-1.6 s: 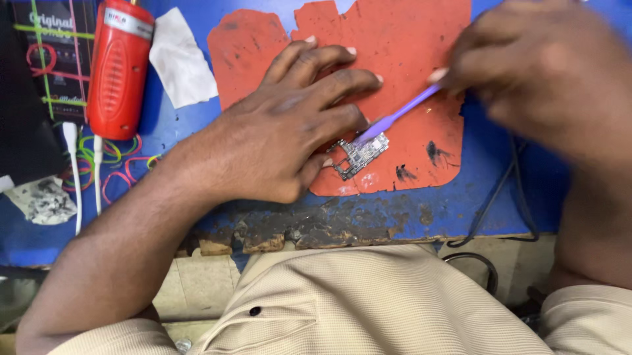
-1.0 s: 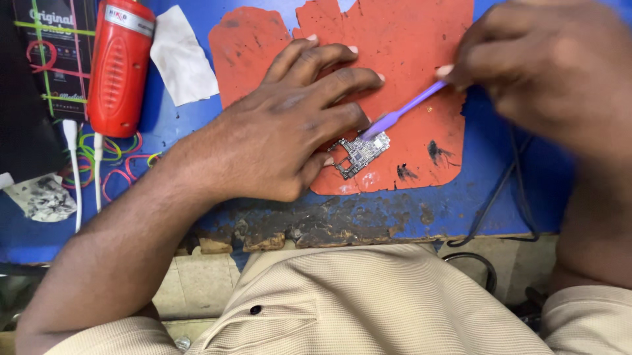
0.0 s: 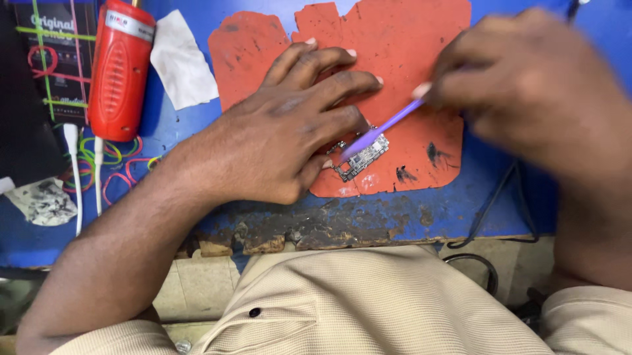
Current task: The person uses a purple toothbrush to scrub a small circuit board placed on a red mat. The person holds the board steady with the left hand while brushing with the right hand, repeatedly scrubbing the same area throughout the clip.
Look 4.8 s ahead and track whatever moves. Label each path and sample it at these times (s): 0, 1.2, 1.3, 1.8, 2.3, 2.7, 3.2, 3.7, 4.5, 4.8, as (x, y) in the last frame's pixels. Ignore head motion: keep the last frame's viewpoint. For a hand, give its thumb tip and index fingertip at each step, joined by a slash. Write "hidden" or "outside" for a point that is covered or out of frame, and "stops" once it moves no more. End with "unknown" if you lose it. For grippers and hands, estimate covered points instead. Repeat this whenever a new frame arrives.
purple toothbrush: (402, 114) (431, 95) (406, 115) (421, 101) (391, 128) (408, 118) (415, 116) (418, 120) (429, 108) (428, 99)
right hand: (473, 101)/(440, 97) (484, 78)/(456, 73) (487, 106)/(454, 100) (458, 87)/(439, 92) (463, 116)/(433, 110) (479, 106)/(450, 107) (486, 99)/(455, 100) (462, 110)/(431, 108) (472, 88)/(442, 83) (477, 90)/(453, 90)

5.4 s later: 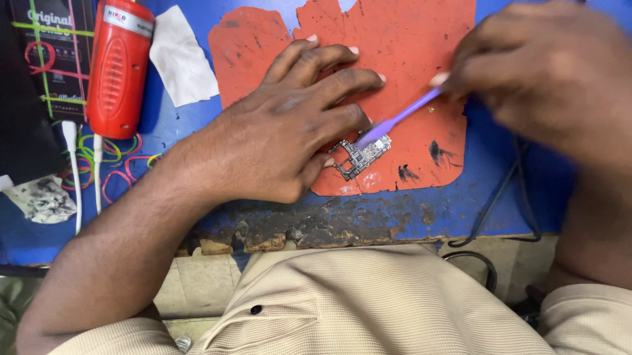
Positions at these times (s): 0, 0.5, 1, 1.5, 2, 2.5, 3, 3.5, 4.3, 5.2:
purple toothbrush: (417, 105) (396, 120) (419, 104) (395, 124) (428, 99) (394, 127) (425, 102) (391, 129) (415, 111) (393, 130)
right hand: (459, 87)/(435, 91) (473, 109)/(449, 104) (457, 86)/(429, 88) (468, 108)/(437, 103) (479, 86)/(451, 83) (478, 114)/(440, 106) (478, 86)/(447, 86) (465, 116)/(437, 109) (466, 96)/(449, 99) (478, 116)/(440, 108)

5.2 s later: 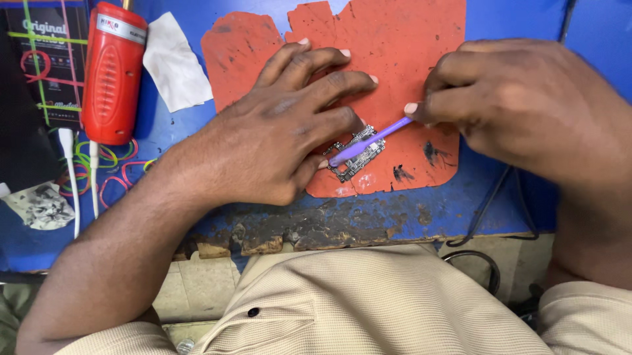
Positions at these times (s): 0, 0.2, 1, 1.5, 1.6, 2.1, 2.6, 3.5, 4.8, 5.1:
purple toothbrush: (391, 129) (426, 102) (393, 135) (437, 105) (411, 124) (416, 125) (411, 126) (429, 116) (407, 115) (401, 122)
right hand: (475, 115)/(437, 107) (482, 84)/(456, 87) (470, 122)/(436, 113) (484, 83)/(455, 85) (489, 108)/(450, 106) (480, 117)/(443, 114) (487, 115)/(446, 108) (472, 100)/(454, 101) (463, 99)/(439, 103) (468, 107)/(438, 110)

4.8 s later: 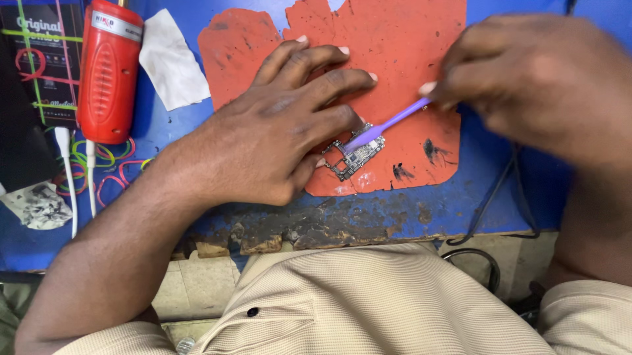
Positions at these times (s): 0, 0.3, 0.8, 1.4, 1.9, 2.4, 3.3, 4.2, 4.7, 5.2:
purple toothbrush: (407, 112) (400, 120) (405, 112) (419, 105) (395, 121) (414, 104) (417, 100) (411, 126) (404, 132) (405, 115)
left hand: (315, 156)/(350, 127) (316, 155)/(351, 127) (317, 157)/(353, 125) (317, 157)/(349, 128) (316, 155)/(350, 128) (320, 157)/(353, 125) (314, 155)/(351, 125) (317, 157)/(351, 125) (314, 154)/(351, 125) (315, 153)/(361, 117)
right hand: (463, 96)/(439, 100) (468, 105)/(438, 107) (455, 92)/(431, 92) (469, 85)/(449, 89) (475, 114)/(440, 108) (468, 85)/(435, 88) (470, 84)/(446, 86) (474, 106)/(432, 107) (477, 124)/(431, 109) (481, 106)/(446, 104)

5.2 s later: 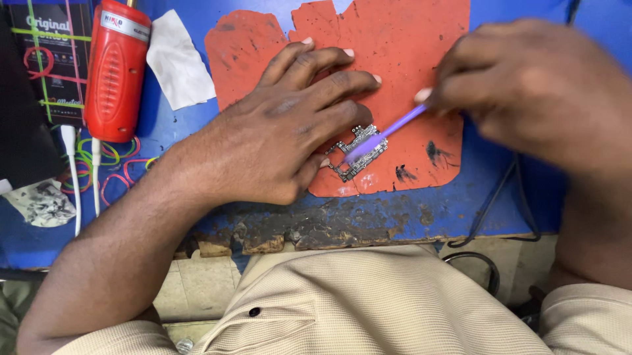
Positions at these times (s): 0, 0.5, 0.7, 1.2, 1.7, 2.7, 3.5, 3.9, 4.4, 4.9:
purple toothbrush: (405, 119) (404, 110) (422, 93) (394, 113) (423, 83) (411, 92) (415, 93) (425, 84) (402, 100) (397, 114)
left hand: (317, 156)/(362, 121) (320, 155)/(361, 120) (320, 153)/(357, 116) (319, 146)/(358, 107) (318, 151)/(360, 110) (314, 143)/(359, 107) (313, 141)/(360, 102) (318, 141)/(359, 106) stops
right hand: (480, 111)/(445, 108) (470, 111)/(441, 101) (480, 78)/(447, 74) (473, 99)/(436, 81) (476, 65)/(445, 68) (472, 76)/(441, 76) (477, 88)/(440, 85) (473, 68)/(440, 71) (466, 92)/(431, 88) (470, 97)/(434, 89)

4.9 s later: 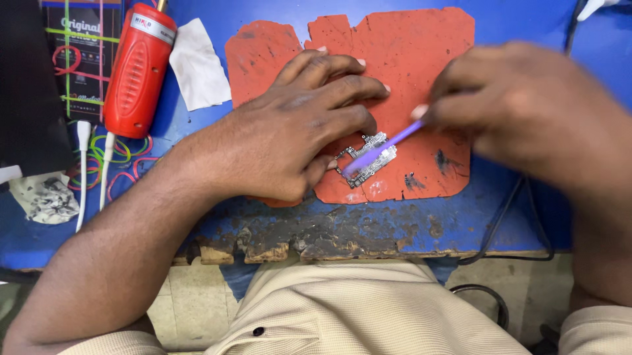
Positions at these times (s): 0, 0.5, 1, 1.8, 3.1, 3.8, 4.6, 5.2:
purple toothbrush: (403, 135) (432, 121) (399, 149) (433, 125) (418, 119) (406, 129) (412, 124) (406, 129)
right hand: (472, 120)/(437, 112) (483, 108)/(445, 103) (468, 143)/(439, 128) (484, 106)/(447, 101) (459, 99)/(441, 106) (473, 119)/(447, 115) (457, 105)/(432, 109) (467, 118)/(436, 115)

